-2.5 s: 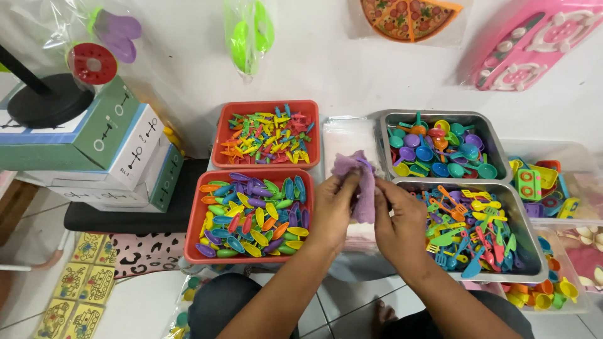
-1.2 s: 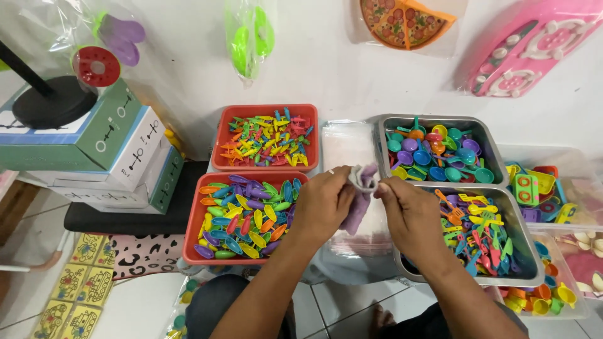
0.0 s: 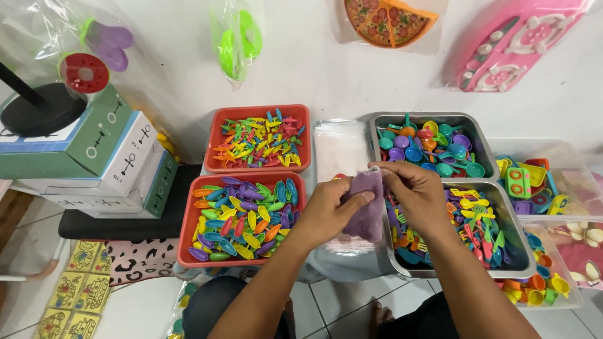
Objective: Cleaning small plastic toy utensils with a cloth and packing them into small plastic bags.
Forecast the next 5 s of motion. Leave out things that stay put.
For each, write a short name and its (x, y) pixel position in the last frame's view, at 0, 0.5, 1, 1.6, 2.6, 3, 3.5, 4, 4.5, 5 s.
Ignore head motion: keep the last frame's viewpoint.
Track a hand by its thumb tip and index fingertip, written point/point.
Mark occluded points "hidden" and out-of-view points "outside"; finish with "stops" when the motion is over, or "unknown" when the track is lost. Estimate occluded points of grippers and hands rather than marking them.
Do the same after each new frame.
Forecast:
purple cleaning cloth: (366, 205) (316, 166) (305, 170) (309, 172) (371, 201) (350, 186) (344, 180) (369, 200) (367, 203) (365, 204)
purple toy pan: hidden (374, 176) (341, 176) stops
green toy cutlery set: hidden hidden hidden (438, 227) (386, 204) (359, 192) (390, 195) (390, 207) (392, 214) (389, 210)
left hand: (367, 200)/(358, 208) (301, 148)/(319, 142) (301, 165)/(308, 157) (307, 165)/(309, 163) (361, 183)/(365, 190) (357, 182)/(353, 186) (335, 171)/(338, 196) (363, 210)/(371, 204) (377, 197)/(367, 211) (373, 204)/(372, 202)
right hand: (383, 172)/(372, 166) (384, 174)/(377, 163) (396, 166)/(401, 151) (425, 210)/(429, 205) (405, 177)/(406, 174) (370, 192)/(388, 168) (404, 180)/(407, 171) (390, 187)/(390, 174) (389, 184)/(390, 170) (385, 189)/(382, 180)

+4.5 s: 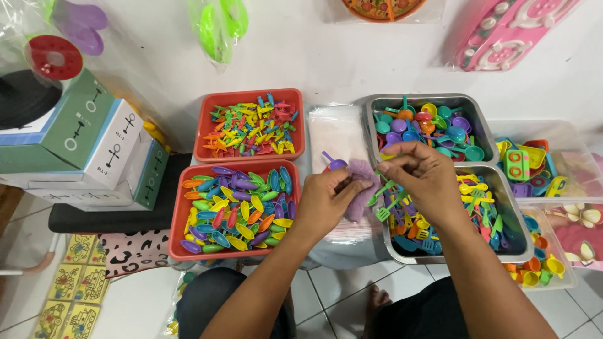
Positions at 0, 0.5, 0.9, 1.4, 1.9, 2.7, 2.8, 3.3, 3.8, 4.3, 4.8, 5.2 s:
purple cleaning cloth: (361, 188) (359, 189) (356, 187) (352, 180) (351, 173) (351, 184) (348, 179) (351, 188) (355, 175) (352, 168) (357, 185) (350, 175)
green toy cutlery set: (387, 199) (383, 195) (381, 201) (378, 202) (379, 182) (368, 171) (368, 169) (370, 170) (378, 148) (387, 131) (381, 180) (390, 174)
left hand: (371, 182)/(361, 196) (367, 189)/(366, 187) (364, 184)/(360, 187) (363, 182)/(358, 173) (357, 172)/(353, 178) (352, 183)/(353, 177) (356, 179)/(350, 184) (363, 178)/(351, 181) (360, 166)/(355, 167) (343, 159)/(346, 156) (362, 190)/(359, 189) (357, 171)/(357, 172)
right hand: (383, 168)/(385, 153) (379, 173)/(377, 164) (375, 179)/(363, 168) (377, 185)/(373, 166) (384, 174)/(381, 166) (374, 171)/(375, 164) (374, 174)/(376, 168) (369, 180)/(370, 172) (391, 153)/(393, 150) (386, 158)/(393, 154) (380, 173)/(388, 148) (406, 152)/(408, 148)

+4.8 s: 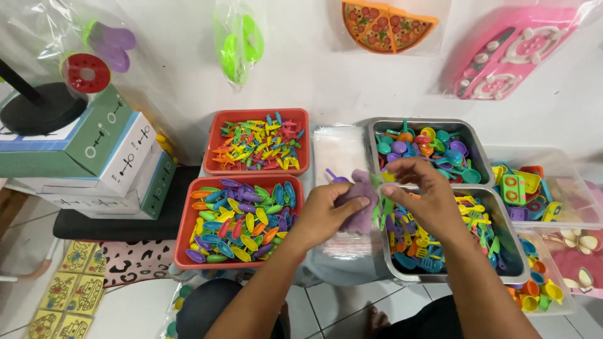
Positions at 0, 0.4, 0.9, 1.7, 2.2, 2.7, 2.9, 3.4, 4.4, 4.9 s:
purple cleaning cloth: (360, 202) (354, 192) (348, 189) (349, 195) (347, 196) (342, 190) (342, 190) (310, 183) (352, 197) (353, 191)
green toy cutlery set: (383, 199) (391, 194) (373, 181) (375, 186) (365, 175) (367, 167) (370, 165) (350, 186) hidden hidden
left hand: (365, 206)/(362, 206) (360, 189)/(360, 190) (355, 186)/(350, 189) (361, 195)/(352, 193) (363, 191)/(356, 191) (356, 184)/(348, 185) (357, 184)/(348, 186) (303, 161)/(312, 159) (352, 188)/(343, 191) (357, 194)/(345, 178)
right hand: (381, 192)/(389, 169) (405, 174)/(407, 170) (386, 186)/(383, 180) (379, 184)/(377, 179) (374, 179)/(375, 176) (389, 168)/(381, 164) (382, 174)/(386, 163) (364, 184)/(362, 178) (368, 183)/(370, 182) (367, 201)/(365, 184)

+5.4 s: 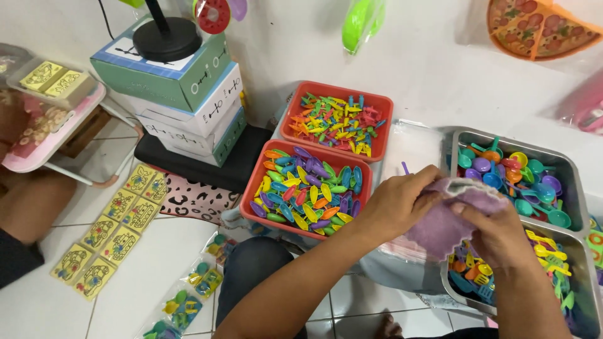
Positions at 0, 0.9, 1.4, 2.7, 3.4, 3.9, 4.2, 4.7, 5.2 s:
purple cleaning cloth: (454, 217) (511, 190) (507, 195) (444, 201) (446, 210) (449, 214) (448, 215) (463, 204) (444, 211)
left hand: (435, 201)/(440, 181) (331, 110)/(336, 103) (356, 104)/(353, 108) (441, 199)/(438, 183) (436, 208)/(441, 188) (436, 214)/(435, 190) (430, 214)/(433, 189) (434, 203)/(430, 184) (432, 198)/(432, 188)
right hand: (459, 211)/(457, 187) (529, 190)/(527, 181) (523, 195)/(521, 178) (450, 199)/(446, 192) (449, 200)/(450, 191) (445, 199)/(450, 196) (444, 206)/(450, 198) (481, 184)/(466, 201) (445, 202)/(447, 198)

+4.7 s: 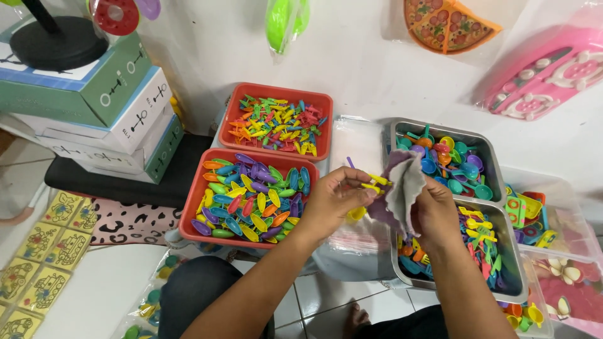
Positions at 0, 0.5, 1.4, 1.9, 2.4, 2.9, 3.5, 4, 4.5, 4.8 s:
purple cleaning cloth: (399, 193) (384, 202) (386, 199) (384, 202) (386, 201) (390, 205) (401, 193) (439, 173) (437, 169) (425, 173)
small yellow toy piece: (374, 184) (378, 178) (391, 180) (384, 185) (387, 186) (389, 183) (375, 166) (356, 184) (362, 185) (362, 185)
left hand: (374, 196)/(369, 177) (372, 191)/(372, 181) (376, 195)/(377, 180) (361, 199)/(372, 176) (367, 198)/(373, 171) (379, 191)/(377, 169) (365, 176)/(357, 158) (350, 171)/(352, 157) (262, 185)/(266, 173) (259, 183)/(266, 169)
right hand: (413, 173)/(402, 190) (383, 193)/(385, 189) (378, 196)/(384, 184) (385, 193)/(386, 189) (387, 189)/(384, 193) (386, 205)/(391, 187) (433, 157)/(395, 166) (447, 160)/(449, 160) (452, 159)/(446, 156) (437, 162)/(435, 160)

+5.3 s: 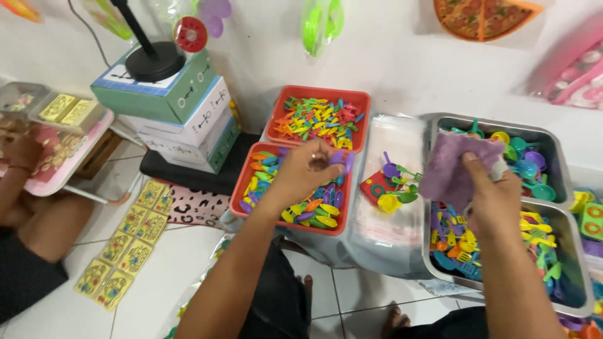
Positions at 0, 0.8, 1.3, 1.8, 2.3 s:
purple cleaning cloth: (459, 169) (395, 188) (397, 199) (403, 198) (404, 199)
small purple toy piece: (341, 160) (382, 170) hidden hidden hidden
left hand: (340, 171)/(331, 165) (394, 182)/(386, 173) (383, 197)/(397, 175) (398, 203)/(404, 174) (384, 201)/(400, 171)
right hand: (472, 160)/(471, 152) (404, 191)/(399, 175) (406, 189)/(403, 195) (412, 179)/(409, 189) (412, 181)/(409, 183)

